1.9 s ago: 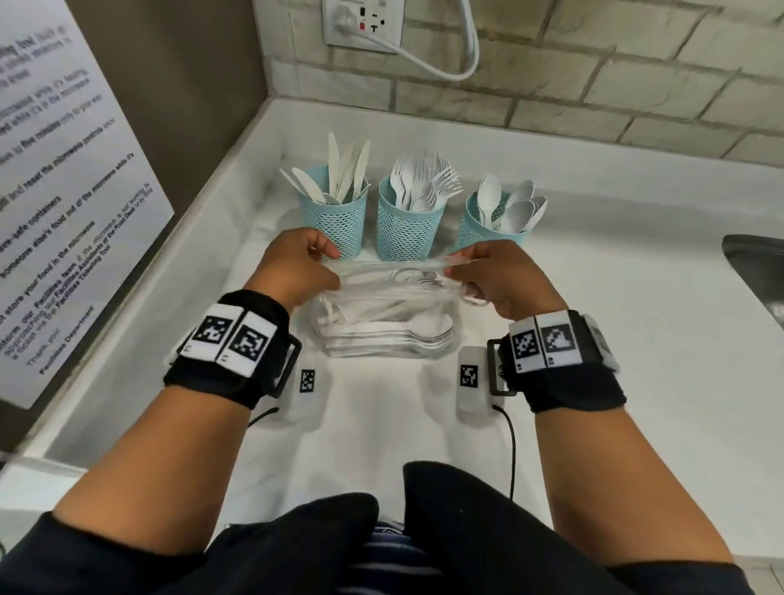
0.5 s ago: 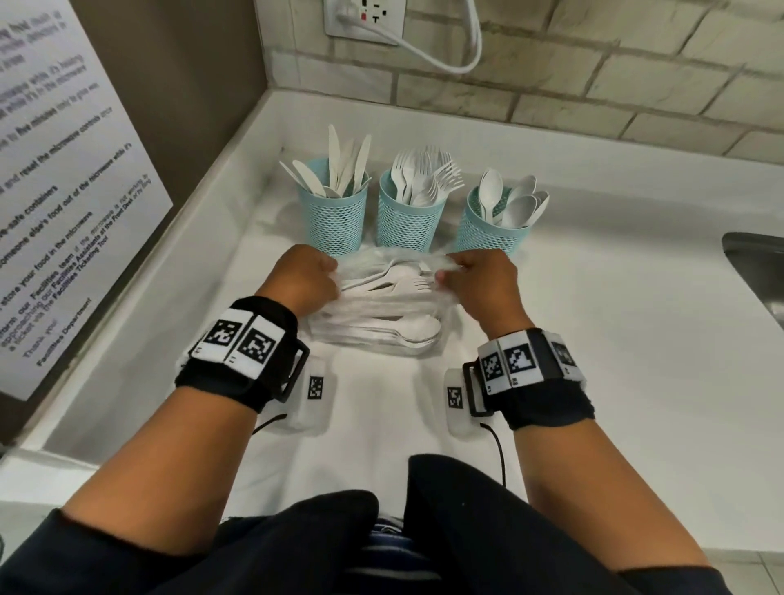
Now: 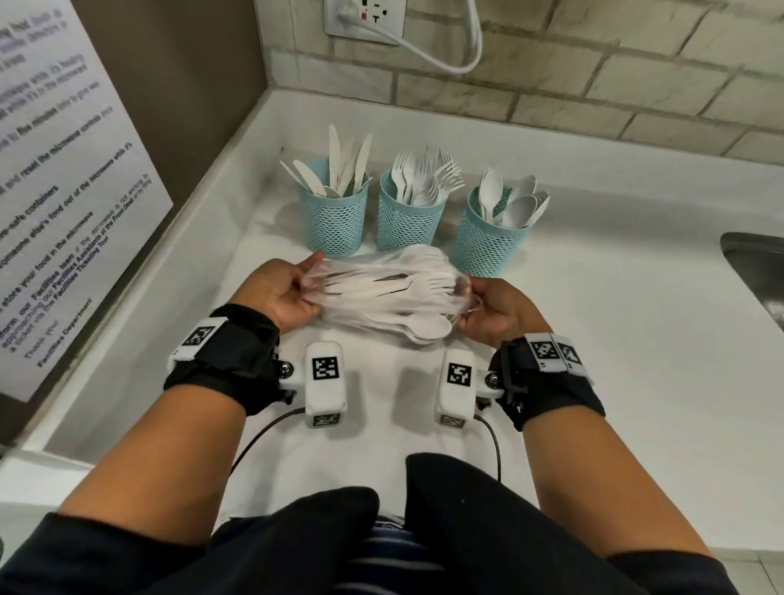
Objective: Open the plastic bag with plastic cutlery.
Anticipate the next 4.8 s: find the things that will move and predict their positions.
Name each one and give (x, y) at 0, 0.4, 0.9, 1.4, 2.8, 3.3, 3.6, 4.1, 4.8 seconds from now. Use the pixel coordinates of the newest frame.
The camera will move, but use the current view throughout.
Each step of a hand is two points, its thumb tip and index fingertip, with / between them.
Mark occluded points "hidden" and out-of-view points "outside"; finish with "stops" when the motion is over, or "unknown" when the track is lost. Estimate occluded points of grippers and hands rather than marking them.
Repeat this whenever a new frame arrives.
clear plastic bag of cutlery: (386, 294) (386, 302) (391, 310) (391, 314) (400, 298) (407, 300) (409, 305) (416, 304) (409, 314)
left hand: (314, 286)/(326, 258) (356, 263)/(353, 262) (350, 252)/(351, 270) (328, 290)/(315, 280) (379, 272)/(380, 271) (392, 290)/(388, 280) (398, 300)/(390, 280) (399, 296)/(384, 276) (395, 291)/(386, 287)
right hand: (448, 279)/(448, 284) (439, 259)/(441, 252) (454, 255)/(450, 268) (453, 286)/(465, 291) (454, 277)/(442, 242) (445, 275)/(437, 240) (444, 275)/(435, 242) (446, 277)/(436, 244) (453, 272)/(441, 243)

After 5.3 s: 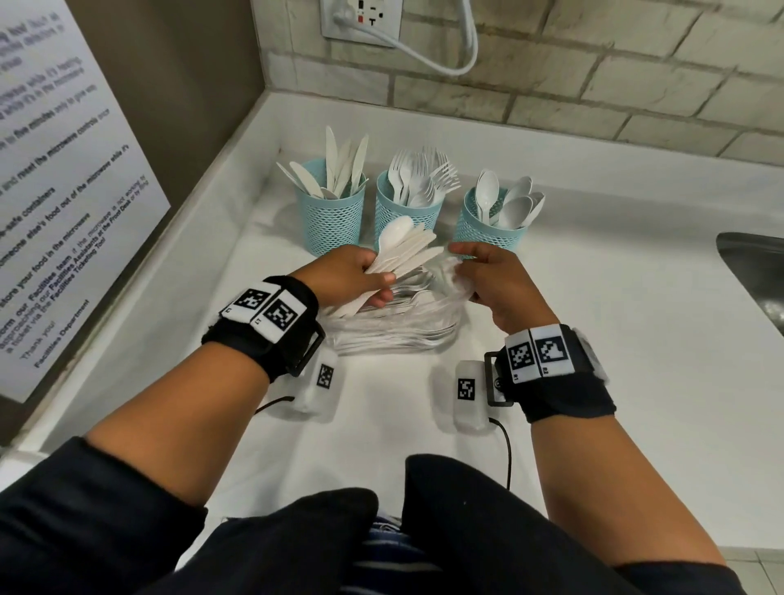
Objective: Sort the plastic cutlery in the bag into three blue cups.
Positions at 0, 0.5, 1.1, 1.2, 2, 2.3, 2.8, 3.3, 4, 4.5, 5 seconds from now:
clear plastic bag of cutlery: (398, 317) (366, 311) stops
bunch of white plastic knives and spoons: (390, 260) (387, 233) (383, 257) (382, 258) (375, 254) (364, 253) (334, 241) (306, 218) (290, 199) (284, 195) (274, 195)
small bunch of white plastic knives: hidden hidden hidden hidden (404, 257) (394, 252) (376, 243) (380, 119) (355, 156) (367, 58) (356, 145)
left hand: (393, 275)/(397, 280) (401, 226)/(413, 228) (392, 258)/(414, 253) (392, 259)/(413, 254) (385, 254)/(400, 246) (377, 251)/(388, 243) (356, 246)/(365, 237) (324, 205)/(332, 207) (311, 179)/(323, 191) (304, 177)/(321, 192) (286, 186)/(310, 191)
right hand: (457, 268)/(447, 245) (400, 190)/(394, 191) (387, 227)/(385, 231) (387, 228)/(383, 234) (401, 221)/(393, 223) (387, 217)/(382, 204) (366, 202)/(358, 201) (391, 68)/(379, 62) (294, 130)/(325, 129) (395, 18)/(388, 2) (362, 131)/(355, 94)

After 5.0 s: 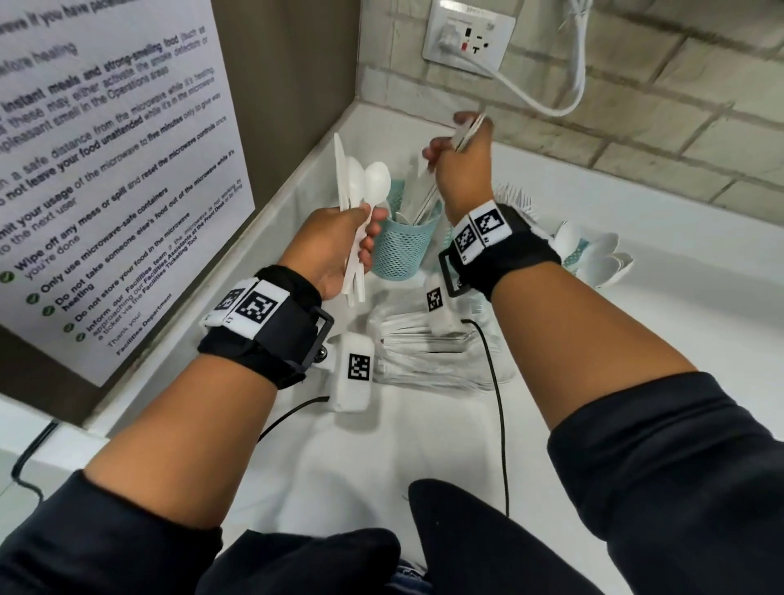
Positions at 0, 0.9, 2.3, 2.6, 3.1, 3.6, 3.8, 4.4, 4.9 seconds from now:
blue mesh cup of knives: (402, 242) (402, 242) (373, 275) (348, 303) stops
bunch of white plastic knives and spoons: (355, 215) (339, 221) (300, 200) (292, 175) (302, 169) (292, 182) (295, 181) (295, 194) (289, 200)
small bunch of white plastic knives: (441, 174) (408, 195) hidden hidden hidden hidden hidden hidden hidden
left hand: (369, 207)/(391, 216) (347, 218)/(371, 222) (308, 200)/(330, 203) (298, 179)/(323, 184) (307, 179)/(333, 187) (302, 183)/(327, 195) (306, 186)/(331, 198) (306, 194)/(332, 204) (297, 199)/(328, 207)
right hand: (450, 161)/(452, 124) (407, 158)/(391, 159) (367, 271)/(385, 264) (341, 300)/(350, 290) (390, 216)/(378, 219) (373, 230)/(374, 246) (375, 230)/(382, 238) (391, 229)/(396, 232) (410, 113)/(412, 123)

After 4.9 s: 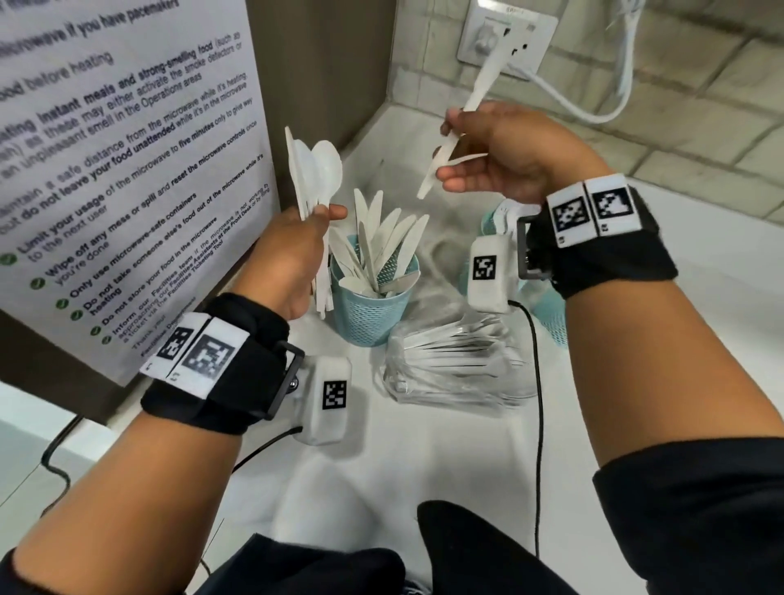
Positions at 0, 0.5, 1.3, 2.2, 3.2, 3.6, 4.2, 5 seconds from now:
blue mesh cup of knives: (371, 307) (371, 307) (410, 271) (424, 224) stops
bunch of white plastic knives and spoons: (315, 206) (316, 212) (372, 175) (380, 138) (432, 227) (441, 233) (449, 232) hidden
white plastic knife: (466, 117) (399, 245) hidden hidden hidden hidden hidden hidden
pair of white plastic spoons: hidden hidden hidden hidden (457, 217) (465, 231) (471, 243) (621, 275)
white plastic knife: hidden hidden hidden hidden (428, 207) (439, 220) (452, 226) (447, 231)
left hand: (323, 204)/(353, 214) (324, 213)/(352, 207) (375, 176)/(399, 176) (387, 144)/(410, 145) (457, 205)/(480, 222) (457, 227)/(468, 242) (469, 230)/(474, 252) (454, 222)/(466, 246)
right hand: (443, 119)/(444, 130) (386, 219)/(399, 225) (434, 168)/(432, 167) (458, 104)/(466, 96) (463, 172)/(469, 156) (480, 192)/(474, 198) (485, 199)/(479, 196) (692, 236)/(675, 226)

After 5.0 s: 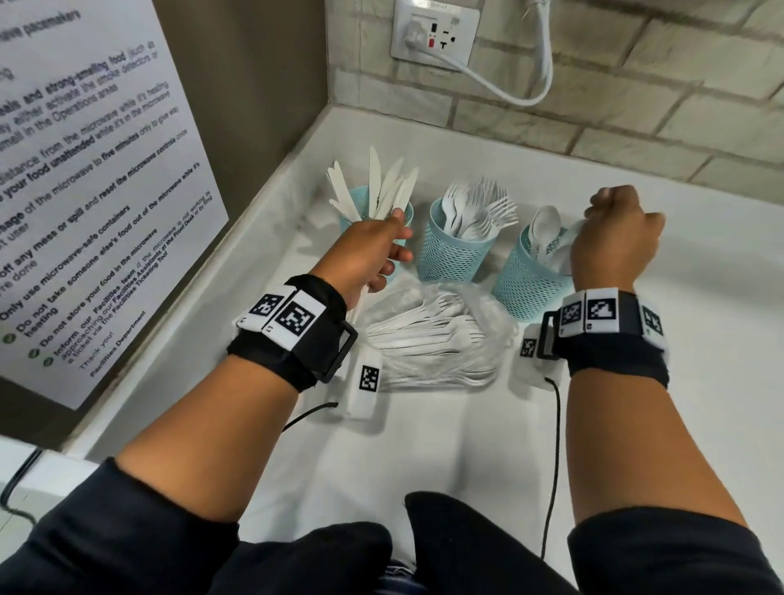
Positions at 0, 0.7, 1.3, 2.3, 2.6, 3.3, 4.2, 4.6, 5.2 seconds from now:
clear plastic bag of cutlery: (431, 337) (431, 337) (431, 337) (415, 343) (419, 343) (441, 341) (438, 343) (437, 342) (432, 333)
white plastic knife: (394, 221) (403, 244) (446, 168) hidden hidden hidden hidden hidden hidden
left hand: (400, 211)/(414, 233) (418, 214)/(444, 233) (389, 216)/(395, 251) (371, 323)/(383, 316) (360, 310)/(387, 300) (415, 323)/(425, 321) (432, 333)/(419, 313) (430, 332)/(420, 312) (428, 320)/(405, 315)
right hand: (618, 201)/(604, 195) (538, 127)/(556, 96) (512, 100)/(497, 110) (423, 186)/(417, 161) (441, 282)/(442, 281) (475, 315)/(462, 298) (477, 311)/(469, 300) (483, 313)/(474, 305) (478, 297)/(474, 292)

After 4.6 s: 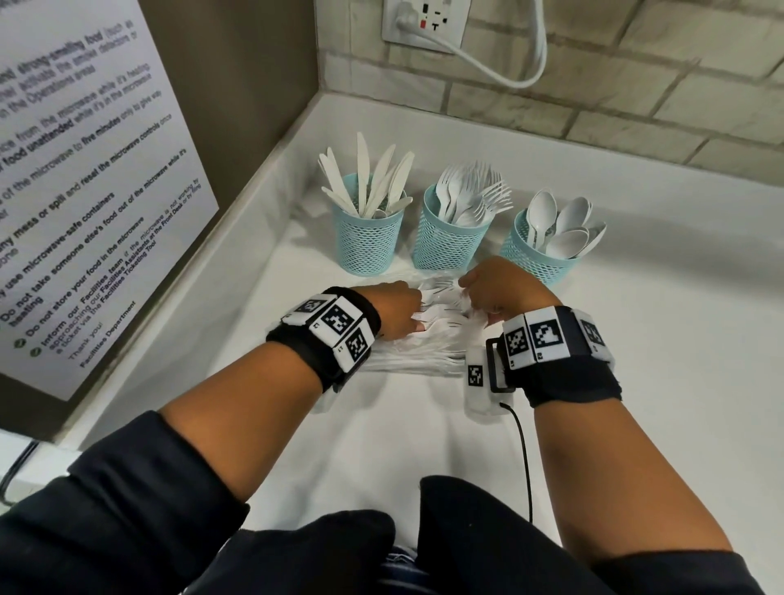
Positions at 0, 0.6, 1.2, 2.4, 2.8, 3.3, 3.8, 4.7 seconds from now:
clear plastic bag of cutlery: (432, 329) (427, 318) (418, 328) (403, 318) stops
bunch of white plastic forks: hidden (427, 298) (423, 287) (410, 244) (397, 247) (372, 221) (355, 216) (402, 224)
white plastic knife: hidden hidden hidden (424, 226) (438, 194) (461, 122) (402, 171) hidden
left hand: (426, 319)/(415, 300) (423, 307)/(400, 303) (417, 304)/(403, 307) (411, 226)/(423, 254) (396, 215)/(412, 250) (382, 225)/(393, 239) (365, 212)/(381, 226) (397, 214)/(423, 222)
right hand: (478, 299)/(470, 292) (473, 284)/(469, 279) (481, 286)/(462, 273) (435, 180)/(456, 199) (479, 123)/(487, 149) (536, 52)/(532, 75) (405, 122)/(408, 144) (421, 180)/(413, 169)

